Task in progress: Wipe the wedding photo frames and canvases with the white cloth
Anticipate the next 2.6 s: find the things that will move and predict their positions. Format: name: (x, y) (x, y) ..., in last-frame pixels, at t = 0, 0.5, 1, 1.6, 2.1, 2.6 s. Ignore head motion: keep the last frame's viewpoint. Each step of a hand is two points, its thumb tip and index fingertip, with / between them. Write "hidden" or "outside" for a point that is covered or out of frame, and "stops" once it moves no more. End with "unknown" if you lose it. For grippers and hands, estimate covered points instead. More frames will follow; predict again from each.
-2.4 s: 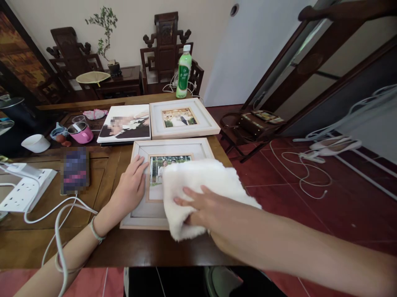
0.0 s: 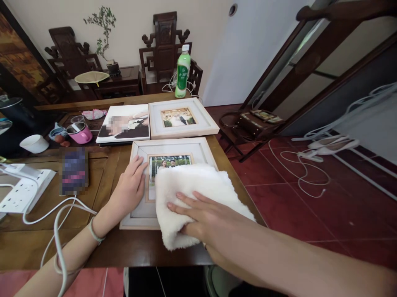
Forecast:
white fluffy cloth: (198, 201) (196, 140) (192, 219) (179, 149) (184, 197) (165, 163)
left hand: (143, 175)/(149, 163) (143, 175)/(149, 164) (143, 175)/(149, 164) (143, 175)/(149, 164) (140, 175)/(147, 163) (138, 171)/(137, 150)
right hand: (192, 228)/(179, 234) (199, 164)/(176, 158) (191, 259)/(169, 253) (183, 170)/(164, 174) (187, 227)/(165, 226) (157, 195)/(144, 193)

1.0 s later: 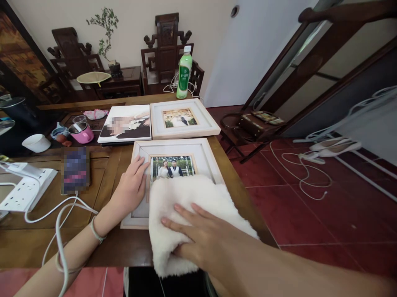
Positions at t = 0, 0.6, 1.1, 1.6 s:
white fluffy cloth: (194, 219) (181, 150) (185, 197) (167, 163)
left hand: (144, 175)/(150, 164) (144, 175)/(150, 164) (142, 175)/(148, 163) (140, 171)/(139, 150)
right hand: (192, 259)/(170, 253) (184, 171)/(166, 174) (188, 228)/(166, 226) (158, 195)/(145, 193)

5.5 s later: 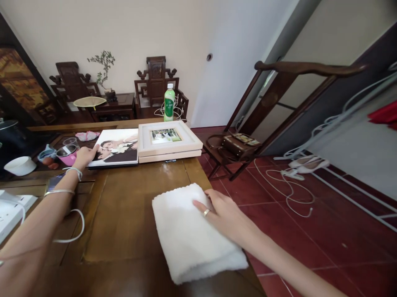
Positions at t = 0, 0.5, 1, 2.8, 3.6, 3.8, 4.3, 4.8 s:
white fluffy cloth: (192, 233) (189, 247) (194, 244) (199, 205) (191, 194) (188, 193) (187, 190) (186, 188)
close-up wedding couple canvas: hidden (116, 147) (115, 146) (126, 254) (155, 216) (155, 216) (145, 212) (145, 212)
right hand: (197, 200)/(202, 202) (196, 212)/(194, 217) (202, 214)/(201, 186) (205, 193)/(216, 177) (202, 207)/(206, 218) (190, 214)/(196, 223) (177, 209)/(181, 214) (198, 202)/(194, 207)

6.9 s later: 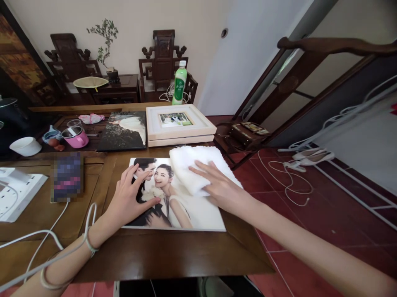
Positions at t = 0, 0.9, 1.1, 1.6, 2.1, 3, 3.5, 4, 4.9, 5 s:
white fluffy cloth: (201, 169) (201, 155) (193, 158) (209, 207) (195, 158) (193, 163) (214, 213) (196, 172) (197, 190) (193, 173)
left hand: (156, 195)/(150, 172) (137, 182)/(141, 166) (137, 182)/(142, 167) (137, 182)/(141, 166) (137, 181)/(141, 166) (138, 182)/(141, 166) (138, 181)/(141, 166) (138, 179)/(142, 166) (143, 182)/(145, 167) (142, 182)/(144, 167)
right hand: (209, 185)/(203, 194) (205, 167)/(192, 174) (198, 172)/(183, 176) (203, 233)/(198, 243) (204, 172)/(185, 176) (201, 179)/(183, 182) (198, 239)/(202, 247) (200, 192)/(184, 197) (195, 218)/(184, 223) (195, 193)/(181, 197)

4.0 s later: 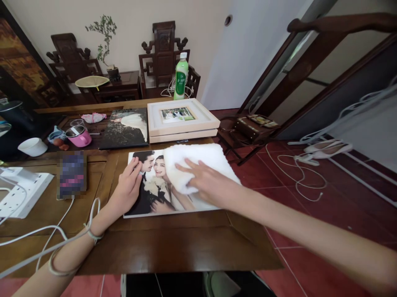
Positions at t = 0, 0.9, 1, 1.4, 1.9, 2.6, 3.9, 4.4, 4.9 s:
white fluffy cloth: (198, 167) (200, 186) (196, 169) (194, 154) (201, 214) (188, 164) (190, 184) (181, 171) (183, 169)
right hand: (204, 187)/(187, 193) (198, 213)/(187, 219) (198, 189)/(183, 193) (198, 168)/(182, 173) (184, 242)/(188, 250) (177, 183)/(174, 184) (180, 212)/(179, 216) (179, 193)/(169, 197) (177, 193)/(167, 195)

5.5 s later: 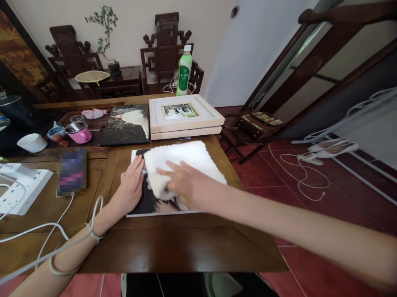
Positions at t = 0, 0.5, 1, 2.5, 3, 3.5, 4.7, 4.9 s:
white fluffy cloth: (183, 168) (181, 170) (191, 176) (154, 148) (177, 146) (211, 166) (235, 223) (227, 214)
left hand: (142, 175)/(147, 160) (142, 175)/(146, 160) (142, 175)/(147, 160) (149, 178)/(154, 166) (148, 178)/(153, 165) stops
right hand: (180, 190)/(169, 194) (170, 195)/(165, 197) (184, 202)/(174, 203) (156, 162)/(151, 167) (181, 160)/(176, 168) (216, 187)/(202, 193) (220, 251)/(224, 266) (225, 243)/(224, 257)

